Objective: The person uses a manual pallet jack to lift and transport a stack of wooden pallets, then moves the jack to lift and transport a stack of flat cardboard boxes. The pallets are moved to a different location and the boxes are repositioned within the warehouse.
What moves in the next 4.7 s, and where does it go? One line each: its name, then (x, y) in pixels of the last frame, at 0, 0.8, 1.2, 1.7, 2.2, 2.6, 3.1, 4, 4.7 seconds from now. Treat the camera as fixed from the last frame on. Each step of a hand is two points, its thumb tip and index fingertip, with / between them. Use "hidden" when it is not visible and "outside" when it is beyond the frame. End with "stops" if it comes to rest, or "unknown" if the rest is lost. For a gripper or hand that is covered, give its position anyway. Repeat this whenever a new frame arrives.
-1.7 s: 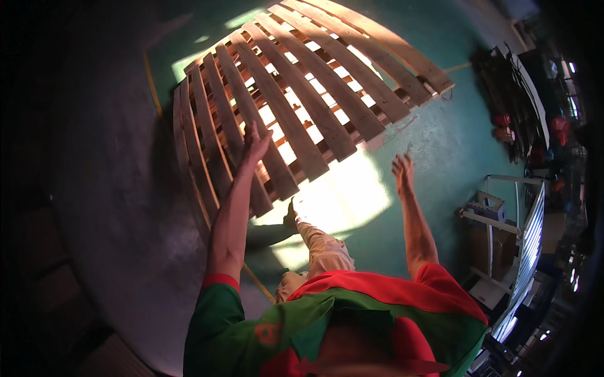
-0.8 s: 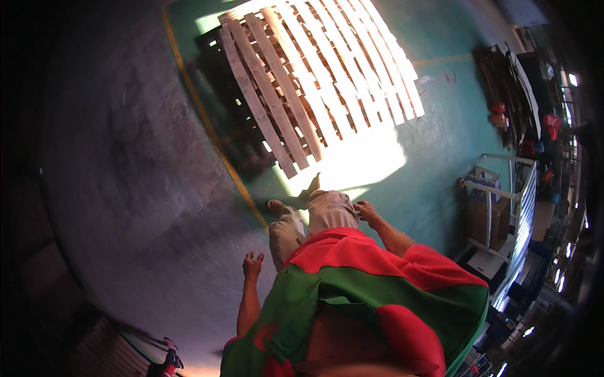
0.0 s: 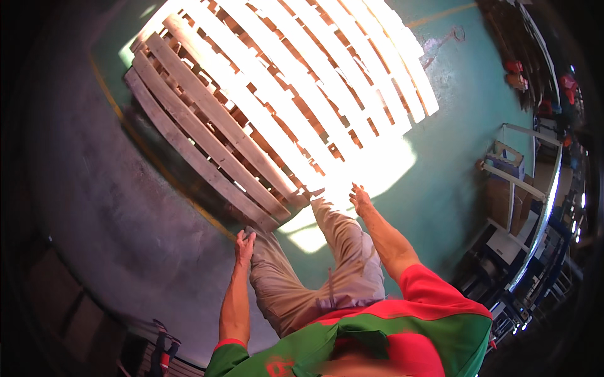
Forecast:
wooden slatted pallet: (278, 94) (274, 95) (283, 97) (268, 108) (285, 98) (291, 58) stops
left hand: (253, 231)/(241, 226) (244, 214)/(245, 214) (239, 202)/(239, 202) (232, 206)/(234, 205) (242, 180)/(237, 182) (312, 251)/(306, 242) (240, 258)/(231, 252) (162, 173)/(163, 168) (64, 113)/(68, 113)
right hand: (354, 180)/(356, 185) (361, 174)/(356, 177) (364, 158)/(358, 161) (354, 154)/(347, 157) (353, 142)/(360, 144) (348, 242)/(353, 230) (260, 222)/(265, 210) (159, 111)/(168, 107) (174, 114)/(180, 119)

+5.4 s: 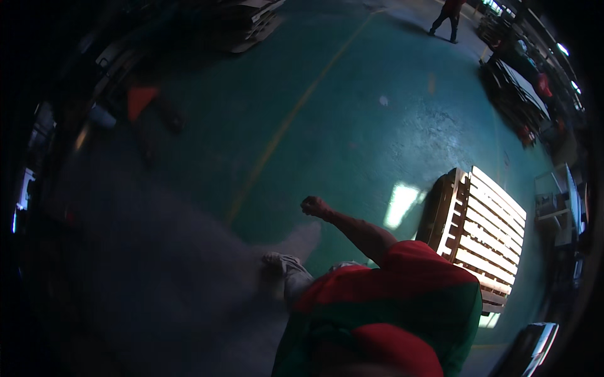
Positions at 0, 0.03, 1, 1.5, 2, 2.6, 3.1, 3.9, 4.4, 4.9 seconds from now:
orange manual pallet jack: (142, 100) (142, 100) (142, 100) (142, 100) (142, 100) (142, 100) (142, 100) (119, 91) (117, 81) (123, 70)
left hand: (302, 300)/(302, 301) (298, 299)/(298, 300) (221, 258)/(221, 260) (153, 219)/(155, 220) (144, 208)/(146, 210) (111, 194)/(113, 195) (106, 169)/(108, 172) (104, 119)/(105, 119) (115, 57)/(117, 48) (127, 44)/(126, 40)
right hand: (305, 206)/(307, 207) (302, 206)/(304, 206) (222, 134)/(227, 138) (228, 175)/(232, 176) (177, 144)/(181, 146) (154, 157)/(159, 157) (149, 146)/(152, 147) (111, 70)/(114, 68) (110, 69)/(111, 68) (107, 67)/(109, 68)

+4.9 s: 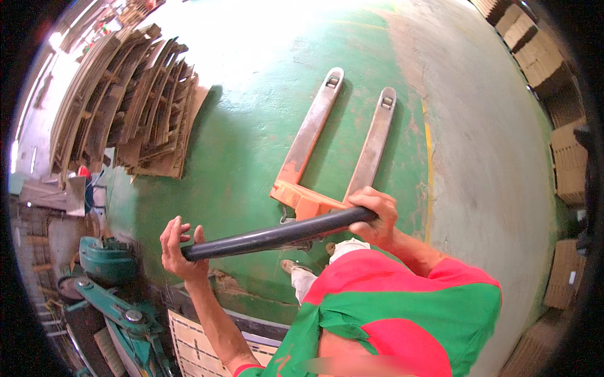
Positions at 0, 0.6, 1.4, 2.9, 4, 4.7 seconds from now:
orange manual pallet jack: (311, 200) (318, 174) (363, 125) (401, 36) outside outside
left hand: (198, 225)/(180, 219) (267, 93)/(259, 77) (345, 35)/(340, 26) outside outside outside
right hand: (348, 234)/(352, 199) (344, 231)/(371, 218) (426, 124)/(439, 123) (462, 20)/(455, 22) outside outside

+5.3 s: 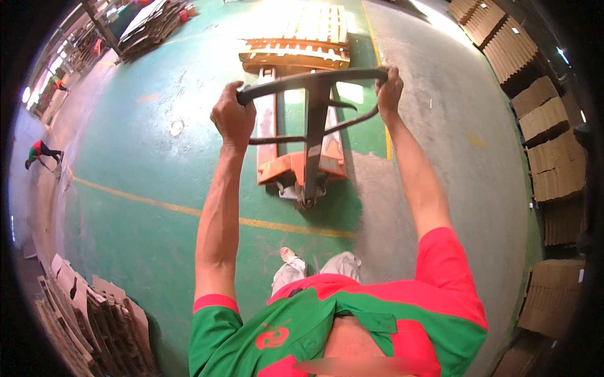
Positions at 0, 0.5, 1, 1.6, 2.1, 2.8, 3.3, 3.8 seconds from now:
orange manual pallet jack: (302, 165) (295, 141) (294, 148) (298, 121) (296, 121) (297, 124) (294, 133) (290, 109)
left hand: (247, 91)/(241, 85) (266, 73)/(264, 66) (257, 75)/(254, 69) (241, 39)/(241, 36) (238, 37)/(239, 34) (250, 60)/(246, 51) (247, 48)/(251, 42) (221, 24)/(221, 20)
right hand: (395, 66)/(376, 72) (401, 52)/(385, 54) (380, 58)/(384, 55) (393, 47)/(380, 57) (390, 43)/(374, 54) (399, 52)/(381, 58) (386, 44)/(389, 45) (352, 12)/(356, 12)

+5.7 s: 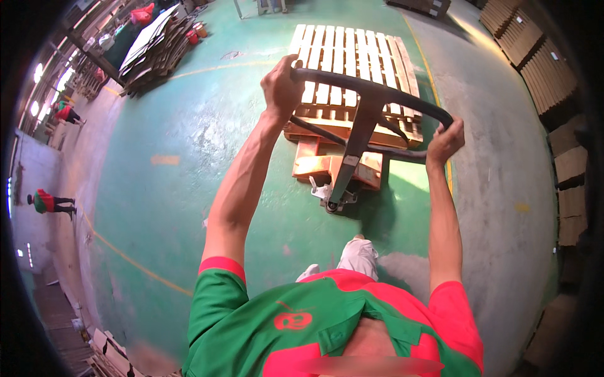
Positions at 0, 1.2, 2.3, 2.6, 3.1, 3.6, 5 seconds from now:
wooden slatted pallet: (351, 68) (351, 68) (352, 90) (366, 99) (351, 82) (345, 88) (349, 90)
orange manual pallet jack: (338, 168) (344, 156) (342, 164) (350, 172) (342, 156) (340, 163) (339, 162)
left hand: (300, 66)/(297, 59) (293, 180)/(288, 173) (302, 300)/(306, 295) (299, 230)/(298, 221) (309, 273)/(313, 267) (315, 285)/(317, 282) (310, 250)/(311, 238)
right hand: (460, 120)/(445, 116) (438, 207)/(433, 201) (357, 298)/(366, 290) (383, 240)/(392, 230) (368, 275)/(379, 267) (359, 296)/(372, 289) (361, 263)/(381, 255)

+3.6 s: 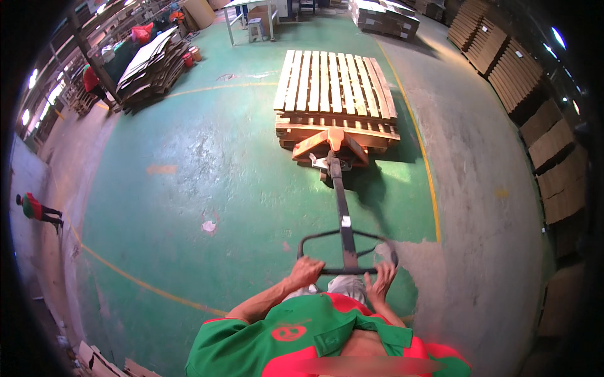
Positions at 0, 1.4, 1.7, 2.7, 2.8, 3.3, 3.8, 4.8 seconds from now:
wooden slatted pallet: (334, 85) (346, 79) (339, 81) (350, 81) (351, 79) (345, 81) (351, 80) (343, 83)
left hand: (320, 269)/(321, 266) (314, 228)/(315, 213) (302, 283)/(303, 277) (307, 259)/(309, 253) (307, 222)/(309, 212) (300, 291)/(301, 286) (311, 206)/(308, 196) (295, 288)/(297, 284)
right hand: (365, 275)/(377, 265) (365, 230)/(383, 220) (349, 286)/(358, 275) (365, 251)/(379, 243) (375, 220)/(388, 211) (349, 289)/(359, 280) (375, 217)/(389, 208) (348, 287)/(358, 279)

